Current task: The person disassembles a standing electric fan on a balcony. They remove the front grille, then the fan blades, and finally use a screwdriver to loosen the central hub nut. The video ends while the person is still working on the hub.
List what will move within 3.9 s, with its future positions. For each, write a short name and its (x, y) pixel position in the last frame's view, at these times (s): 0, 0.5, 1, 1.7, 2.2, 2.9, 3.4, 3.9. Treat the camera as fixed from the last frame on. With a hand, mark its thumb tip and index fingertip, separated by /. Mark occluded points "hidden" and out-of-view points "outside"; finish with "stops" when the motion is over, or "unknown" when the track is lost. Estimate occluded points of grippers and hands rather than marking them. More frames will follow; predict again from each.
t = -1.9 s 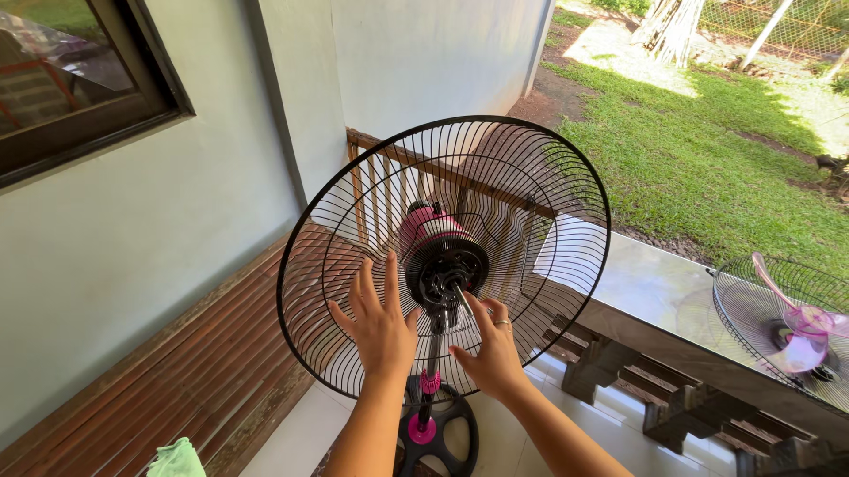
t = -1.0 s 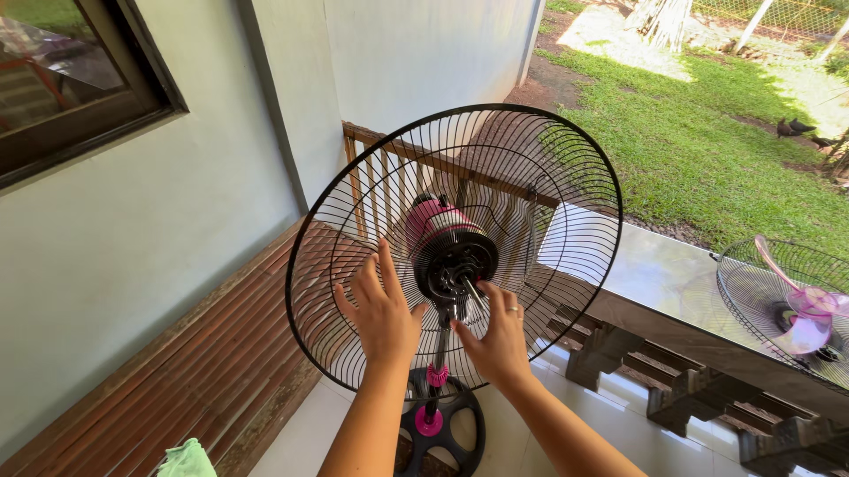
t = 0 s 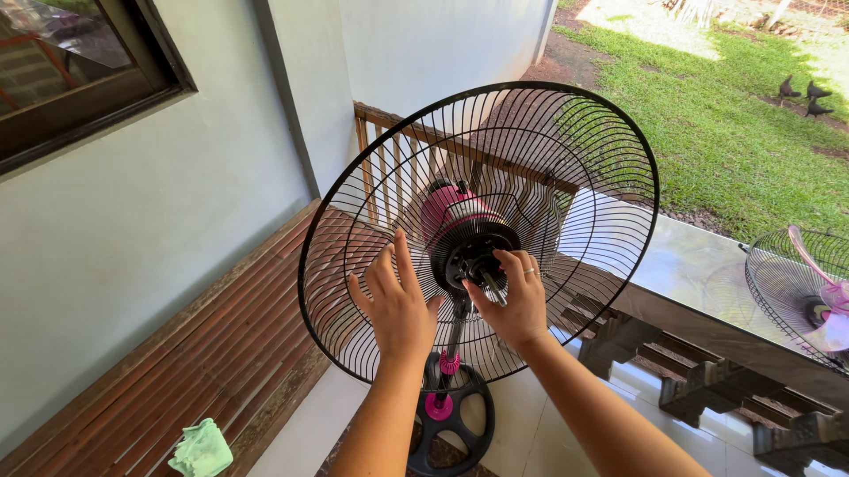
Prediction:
left hand: (442, 299)/(395, 236) (448, 302)/(397, 239) (486, 294)/(395, 239) (472, 302)/(395, 240) (456, 269)/(463, 245) (462, 267)/(457, 253) (502, 267)/(466, 255) (515, 302)/(480, 300)
right hand: (468, 283)/(495, 252) (471, 287)/(491, 250) (468, 286)/(476, 254) (472, 290)/(480, 255) (476, 285)/(505, 256) (492, 278)/(498, 251) (517, 254)/(500, 239) (479, 286)/(474, 249)

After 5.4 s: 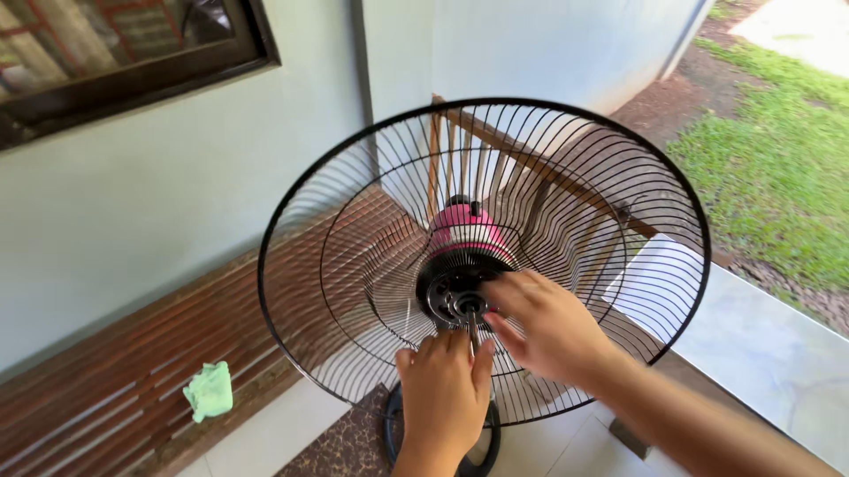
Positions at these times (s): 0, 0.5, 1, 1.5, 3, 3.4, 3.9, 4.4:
black and pink standing fan: (466, 281) (459, 293) (450, 293) (445, 298) (441, 297) stops
left hand: (487, 342)/(470, 353) (423, 267)/(409, 243) (376, 207)/(348, 140) (355, 189)/(345, 144) (349, 174)/(372, 154) (348, 182)/(371, 158) (346, 180)/(368, 154) (342, 173)/(363, 151)
right hand: (489, 322)/(490, 293) (489, 287)/(446, 335) (470, 285)/(456, 337) (455, 296)/(452, 337) (449, 315)/(493, 327) (448, 334)/(490, 327) (451, 341)/(488, 331) (451, 336)/(485, 324)

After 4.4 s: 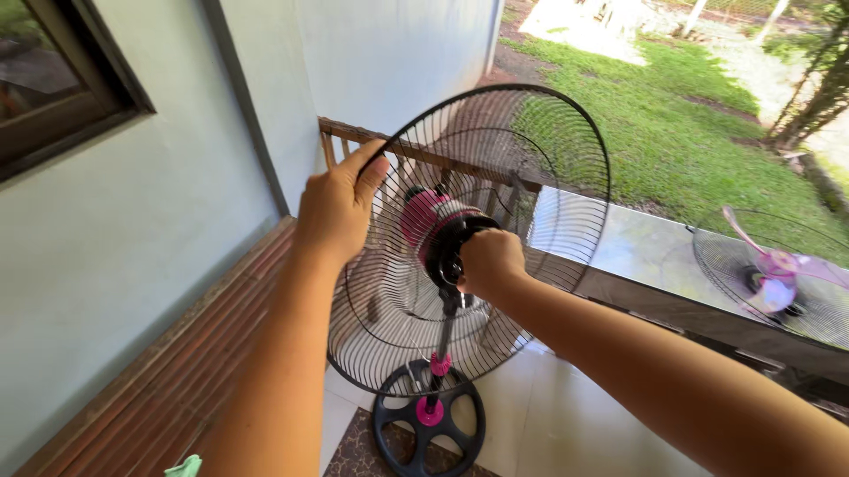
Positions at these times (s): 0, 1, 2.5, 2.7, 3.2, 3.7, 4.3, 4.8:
left hand: (391, 154)/(384, 139) (464, 258)/(463, 270) (457, 248)/(481, 283) (454, 244)/(484, 288) (451, 248)/(472, 283) (444, 299)/(442, 309) (460, 322)/(451, 305) (464, 283)/(455, 248)
right hand: (461, 287)/(484, 267) (482, 274)/(495, 264) (466, 246)/(496, 270) (465, 245)/(491, 269) (463, 244)/(485, 268) (508, 300)/(504, 309) (484, 343)/(487, 342) (505, 309)/(513, 289)

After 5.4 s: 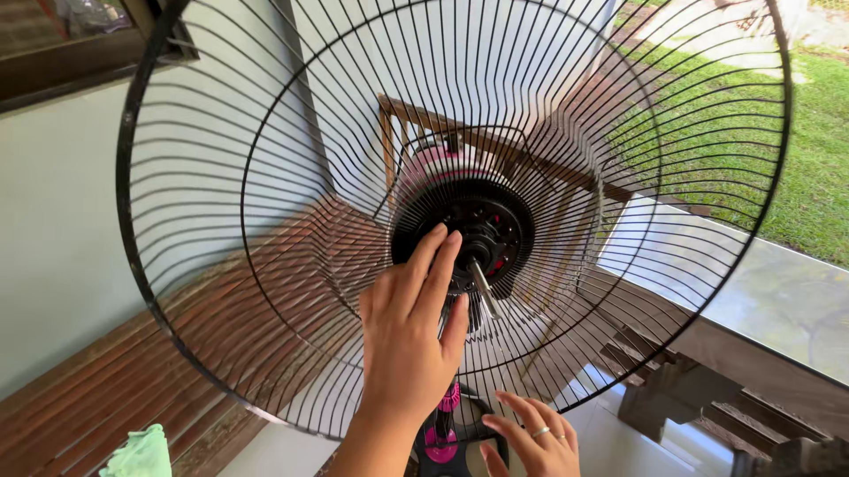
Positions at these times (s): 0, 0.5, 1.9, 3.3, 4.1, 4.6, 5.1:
black and pink standing fan: (462, 238) (469, 242) (469, 240) (436, 230) (440, 233) (443, 237) (438, 244)
left hand: (467, 299)/(451, 236) (466, 295)/(457, 237) (463, 301)/(457, 236) (414, 300)/(423, 207) (405, 296)/(453, 212) (402, 312)/(452, 224) (396, 305)/(443, 228)
right hand: (489, 449)/(489, 418) (495, 460)/(491, 426) (498, 456)/(491, 424) (432, 266)/(479, 237) (453, 263)/(476, 266) (451, 267)/(480, 276) (433, 276)/(477, 281)

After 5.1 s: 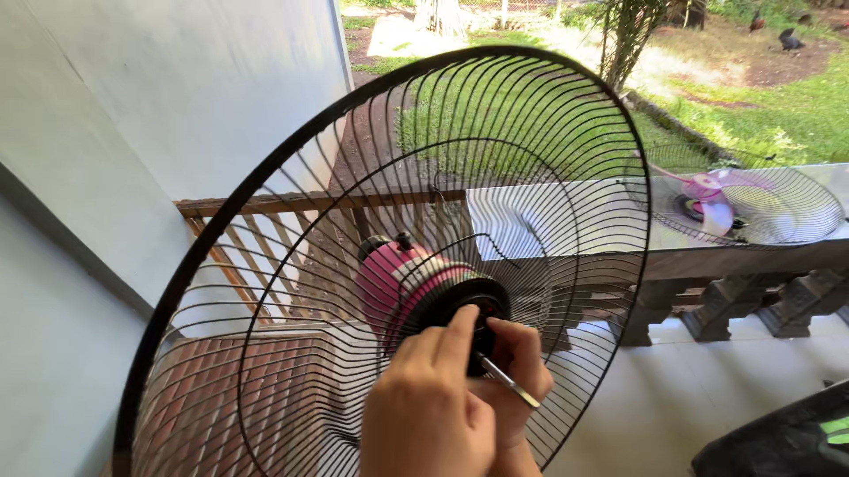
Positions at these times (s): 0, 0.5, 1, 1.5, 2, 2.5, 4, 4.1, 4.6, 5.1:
black and pink standing fan: (454, 318) (454, 314) (464, 303) (456, 300) (461, 303) (458, 309) (475, 304) (474, 303) (472, 307) (467, 308)
left hand: (463, 396)/(460, 304) (471, 348)/(476, 320) (465, 383)/(506, 312) (465, 378)/(501, 332) (457, 375)/(496, 335) (461, 382)/(544, 297) (498, 353)/(461, 329) (497, 353)/(463, 330) (501, 348)/(452, 324) (507, 347)/(450, 312)
right hand: (452, 346)/(495, 327) (471, 359)/(497, 302) (458, 365)/(487, 303) (461, 369)/(481, 320) (453, 375)/(480, 317) (464, 385)/(484, 322) (486, 318)/(473, 304) (485, 322)/(475, 304) (515, 344)/(514, 291) (508, 346)/(503, 299)

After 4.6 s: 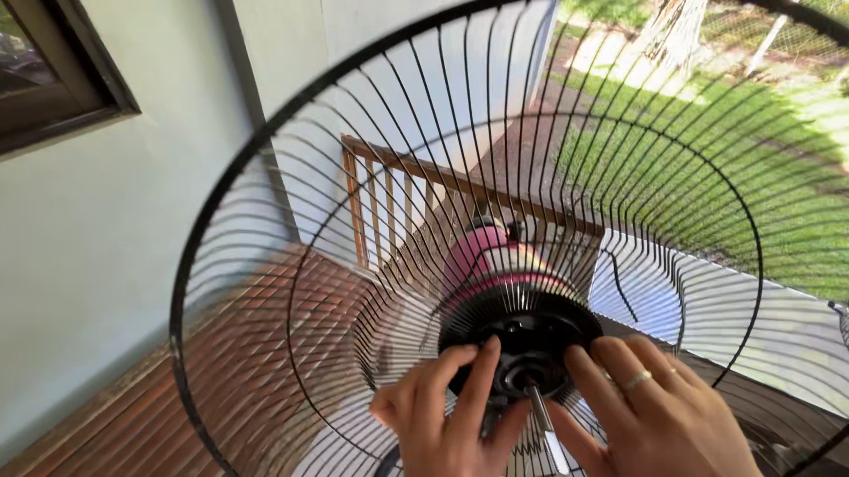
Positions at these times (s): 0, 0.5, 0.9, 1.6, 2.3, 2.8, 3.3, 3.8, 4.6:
black and pink standing fan: (519, 342) (511, 339) (508, 338) (500, 349) (501, 338) (527, 337) (522, 344) (516, 344) (523, 351)
left hand: (529, 402)/(486, 345) (532, 403)/(487, 331) (509, 392)/(479, 333) (466, 352)/(513, 424) (534, 356)/(502, 399) (561, 363)/(493, 393) (551, 380)/(496, 415) (531, 421)/(480, 406) (536, 420)/(500, 395)
right hand: (547, 406)/(574, 350) (539, 404)/(557, 351) (542, 409)/(560, 355) (556, 357)/(541, 416) (554, 369)/(518, 418) (576, 346)/(522, 434) (548, 357)/(524, 444) (547, 356)/(526, 438) (541, 372)/(527, 429)

